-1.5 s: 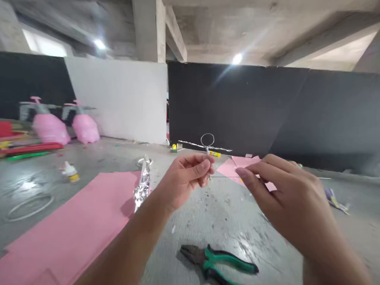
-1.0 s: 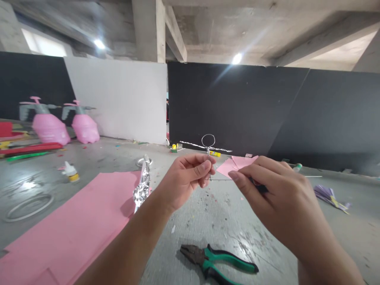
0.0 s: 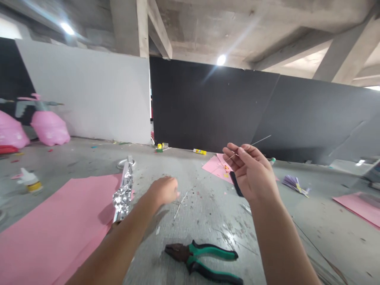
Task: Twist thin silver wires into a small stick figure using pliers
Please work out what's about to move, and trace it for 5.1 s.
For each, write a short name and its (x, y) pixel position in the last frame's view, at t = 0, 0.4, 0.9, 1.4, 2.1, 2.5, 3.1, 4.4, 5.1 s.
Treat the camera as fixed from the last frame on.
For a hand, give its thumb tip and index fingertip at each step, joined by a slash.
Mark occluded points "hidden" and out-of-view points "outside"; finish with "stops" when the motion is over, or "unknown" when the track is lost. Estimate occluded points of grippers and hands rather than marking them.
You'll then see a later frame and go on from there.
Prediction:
thin silver wire strand: (240, 151) (218, 157) (213, 157) (198, 168) (193, 166) (194, 172) (194, 170) (206, 175) (214, 174)
left hand: (182, 195)/(182, 196) (195, 168)/(200, 162) (193, 162)/(198, 159) (188, 159)/(190, 162) (192, 160)/(195, 163) (193, 168)/(190, 183) (191, 169)/(189, 183) (200, 185)/(196, 198) (214, 190)/(205, 194)
right hand: (239, 147)/(244, 148) (225, 151)/(231, 154) (215, 153)/(215, 155) (207, 168)/(207, 177) (195, 164)/(194, 177) (199, 168)/(204, 185) (197, 169)/(199, 181) (205, 161)/(203, 167) (215, 155)/(214, 161)

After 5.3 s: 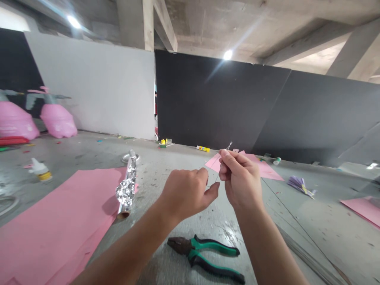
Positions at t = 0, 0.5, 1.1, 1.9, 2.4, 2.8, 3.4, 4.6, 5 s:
thin silver wire strand: (220, 170) (225, 162) (224, 163) (222, 162) (221, 162) (227, 160) (224, 159) (215, 154) (214, 153)
left hand: (215, 184)/(203, 185) (216, 180)/(202, 186) (216, 178)/(201, 182) (208, 176)/(202, 181) (208, 176)/(202, 181) (209, 171)/(217, 184) (209, 165)/(208, 178) (208, 163)/(205, 172) (208, 163)/(205, 173)
right hand: (223, 150)/(221, 157) (229, 148)/(226, 153) (229, 148)/(225, 152) (228, 149)/(225, 153) (227, 148)/(223, 153) (237, 147)/(233, 150) (230, 147)/(229, 152) (210, 155)/(210, 165) (209, 156)/(209, 166)

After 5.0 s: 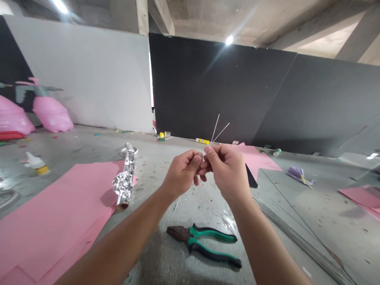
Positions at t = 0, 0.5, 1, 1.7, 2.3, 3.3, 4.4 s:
wire stick figure with loop head and twisted arms: (177, 204) (177, 204) (177, 204) (184, 204) hidden (172, 214) (179, 219)
thin silver wire strand: (211, 143) (215, 155) (222, 196) (217, 211) (216, 214) (218, 214) (226, 209)
left hand: (205, 153)/(202, 165) (218, 171)/(215, 181) (183, 205)/(178, 206) (175, 204)/(182, 199) (176, 207)/(175, 214) (170, 183)/(169, 190) (176, 194)/(175, 203)
right hand: (206, 147)/(206, 157) (214, 162)/(209, 165) (228, 209)/(221, 211) (224, 217)/(218, 218) (222, 218)/(216, 219) (226, 218)/(220, 218) (237, 218)/(233, 215)

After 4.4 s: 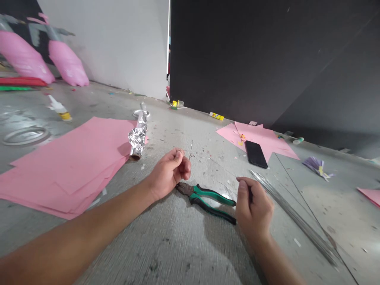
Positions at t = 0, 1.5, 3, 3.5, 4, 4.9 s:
wire stick figure with loop head and twisted arms: (189, 158) hidden hidden hidden hidden (314, 60)
thin silver wire strand: (232, 175) (216, 184) (272, 139) (258, 146) (252, 140) (249, 148)
left hand: (184, 153)/(182, 159) (193, 166)/(192, 172) (268, 142)/(266, 139) (251, 118)/(267, 146) (253, 130)/(251, 148) (236, 147)/(230, 157)
right hand: (242, 184)/(237, 181) (227, 191)/(219, 188) (294, 84)/(266, 129) (266, 98)/(240, 119) (259, 102)/(238, 122) (256, 108)/(238, 122)

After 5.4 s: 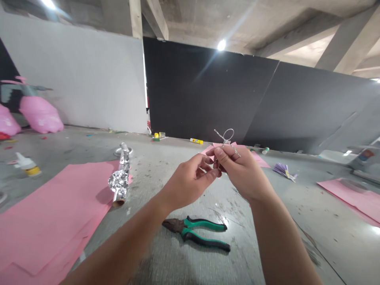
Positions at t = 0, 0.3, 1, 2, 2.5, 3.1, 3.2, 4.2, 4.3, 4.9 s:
thin silver wire strand: (215, 173) (211, 175) (204, 189) (205, 187) (211, 176) (212, 173) (212, 173) (214, 165) stops
left hand: (218, 170)/(215, 170) (216, 169)/(216, 153) (208, 158)/(216, 174) (206, 158)/(211, 180) (208, 161)/(210, 182) (209, 161)/(215, 181) (208, 161)/(217, 178) (220, 171)/(215, 174) (220, 170)/(216, 173) (220, 169)/(218, 178)
right hand: (215, 148)/(207, 159) (211, 150)/(209, 167) (213, 148)/(206, 161) (211, 149)/(216, 169) (209, 150)/(220, 173) (210, 149)/(219, 171) (210, 149)/(219, 170) (218, 148)/(214, 150) (220, 148)/(215, 149) (220, 147)/(212, 151)

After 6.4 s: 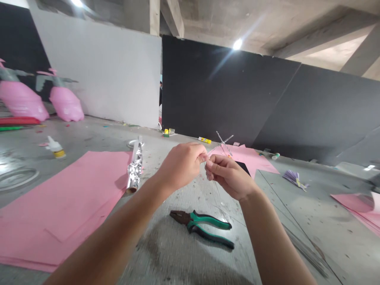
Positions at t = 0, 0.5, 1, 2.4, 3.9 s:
wire stick figure with loop head and twisted arms: (223, 144) (219, 147) (235, 144) (236, 144) (227, 143)
thin silver wire strand: (205, 164) (207, 159) (213, 164) (218, 173) (222, 175)
left hand: (201, 156)/(203, 163) (204, 159)/(199, 165) (216, 168)/(212, 170) (217, 168)/(214, 173) (223, 163)/(218, 172)
right hand: (205, 162)/(212, 171) (213, 153)/(209, 153) (226, 145)/(221, 150) (230, 144)/(221, 147) (233, 143)/(226, 143)

